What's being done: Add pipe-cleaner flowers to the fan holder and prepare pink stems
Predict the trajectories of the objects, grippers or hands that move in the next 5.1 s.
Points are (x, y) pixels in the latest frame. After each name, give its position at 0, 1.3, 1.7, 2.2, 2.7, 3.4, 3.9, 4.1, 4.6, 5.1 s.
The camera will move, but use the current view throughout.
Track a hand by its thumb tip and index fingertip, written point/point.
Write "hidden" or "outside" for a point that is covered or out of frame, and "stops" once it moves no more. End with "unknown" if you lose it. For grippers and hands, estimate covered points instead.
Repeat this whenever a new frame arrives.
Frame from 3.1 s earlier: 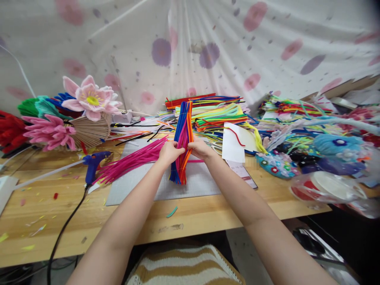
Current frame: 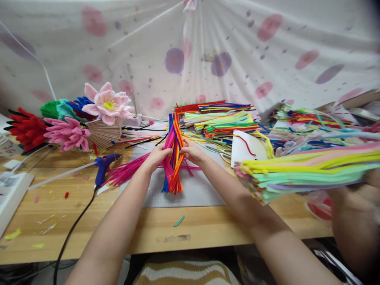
multicolored pipe cleaner bundle: (175, 151) (215, 126) (235, 129) (215, 136) (191, 149) (189, 151) (187, 151) (186, 151) (185, 153) (189, 156)
small bunch of pink pipe cleaners: (169, 150) (200, 128) (184, 128) (158, 156) hidden hidden hidden hidden hidden hidden
left hand: (174, 152)/(172, 153) (200, 133)/(202, 136) (189, 124)/(188, 131) (157, 156)/(152, 157) (195, 158)/(190, 154) (184, 158)/(184, 155) (190, 160)/(187, 150) (189, 159)/(185, 150) (187, 156)/(184, 149) (187, 153)/(186, 151)
right hand: (185, 154)/(181, 141) (211, 130)/(216, 122) (229, 128)/(235, 123) (210, 138)/(210, 134) (189, 148)/(188, 141) (196, 153)/(192, 145) (195, 153)/(189, 145) (193, 154)/(189, 146) (191, 154)/(186, 147) (193, 157)/(188, 149)

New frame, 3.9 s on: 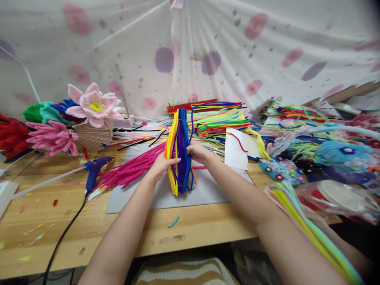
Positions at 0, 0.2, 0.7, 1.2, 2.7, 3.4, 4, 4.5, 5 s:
multicolored pipe cleaner bundle: (179, 151) (179, 151) (178, 153) (181, 155) (220, 129) (219, 110) stops
large bunch of pink pipe cleaners: (134, 168) (134, 168) (134, 168) (134, 168) (141, 163) (144, 157) (163, 154) (165, 154) (162, 151)
left hand: (182, 160)/(179, 150) (182, 159)/(178, 150) (180, 155)/(177, 149) (180, 153)/(179, 151) (158, 158)/(156, 150) (167, 157)/(166, 145) (180, 153)/(182, 145) (154, 163)/(154, 147) (98, 179)/(90, 178)
right hand: (188, 153)/(182, 145) (186, 153)/(182, 146) (184, 154)/(179, 147) (186, 156)/(181, 149) (219, 118)/(217, 117) (212, 118)/(218, 112) (196, 143)/(193, 129) (182, 157)/(178, 150) (184, 152)/(184, 147)

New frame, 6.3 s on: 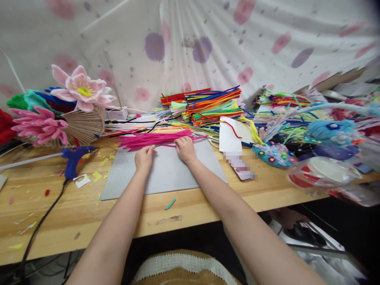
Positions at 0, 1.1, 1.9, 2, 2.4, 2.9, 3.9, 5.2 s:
white paper sheet: (232, 135) (233, 123) (252, 113) stops
single pink pipe cleaner: hidden hidden hidden hidden (163, 132) (159, 132) (149, 134) (157, 139)
left hand: (153, 146)/(155, 151) (150, 144)/(153, 147) (147, 152)/(146, 143) (148, 150)/(145, 140) (143, 143)/(145, 143) (163, 152)/(167, 152) (157, 148)/(160, 147) (166, 152)/(166, 151)
right hand: (176, 145)/(174, 144) (217, 125)/(215, 122) (171, 139)/(169, 139) (171, 138)/(169, 138) (179, 128)/(175, 125) (163, 139)/(160, 147) (226, 116)/(214, 122) (182, 132)/(183, 134)

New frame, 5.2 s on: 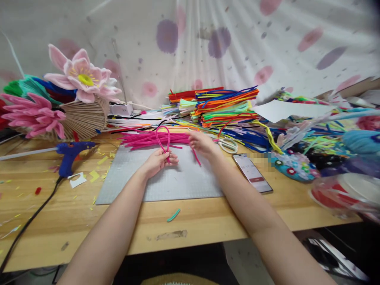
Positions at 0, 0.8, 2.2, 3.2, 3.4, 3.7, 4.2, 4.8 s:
single pink pipe cleaner: (163, 138) (182, 141) (183, 142) (185, 149) (184, 149) (185, 150) (185, 152) (164, 165)
left hand: (172, 153)/(172, 152) (178, 160)/(180, 160) (179, 163)/(180, 165) (178, 165)/(183, 165) (179, 166)/(183, 167) (180, 168)/(183, 168) (179, 169)/(182, 169) (170, 154)/(169, 154)
right hand: (191, 132)/(192, 134) (176, 148)/(174, 153) (172, 153)/(174, 154) (194, 132)/(190, 135) (194, 132)/(191, 135) (194, 131)/(192, 137) (194, 131)/(192, 139) (197, 138)/(196, 138)

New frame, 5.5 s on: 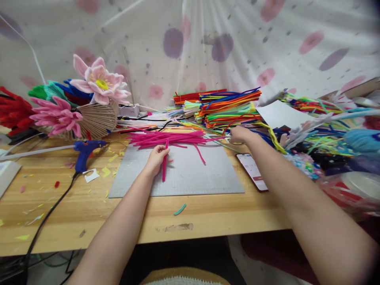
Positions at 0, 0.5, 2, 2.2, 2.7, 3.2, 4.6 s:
single pink pipe cleaner: (165, 160) (161, 161) (173, 149) (173, 149) (168, 149) (163, 164) (170, 163)
white-handled scissors: (230, 142) (219, 120) (185, 147) (183, 148) (195, 141) (214, 135) hidden
left hand: (172, 149)/(167, 149) (169, 146)/(164, 147) (172, 152)/(174, 152) (172, 152)/(173, 154) (170, 151)/(172, 151) (192, 172)/(190, 163) (166, 138)/(167, 136)
right hand: (232, 142)/(232, 139) (219, 126)/(221, 125) (193, 136)/(178, 152) (192, 137)/(178, 153) (203, 132)/(192, 145) (218, 129)/(208, 138) unknown

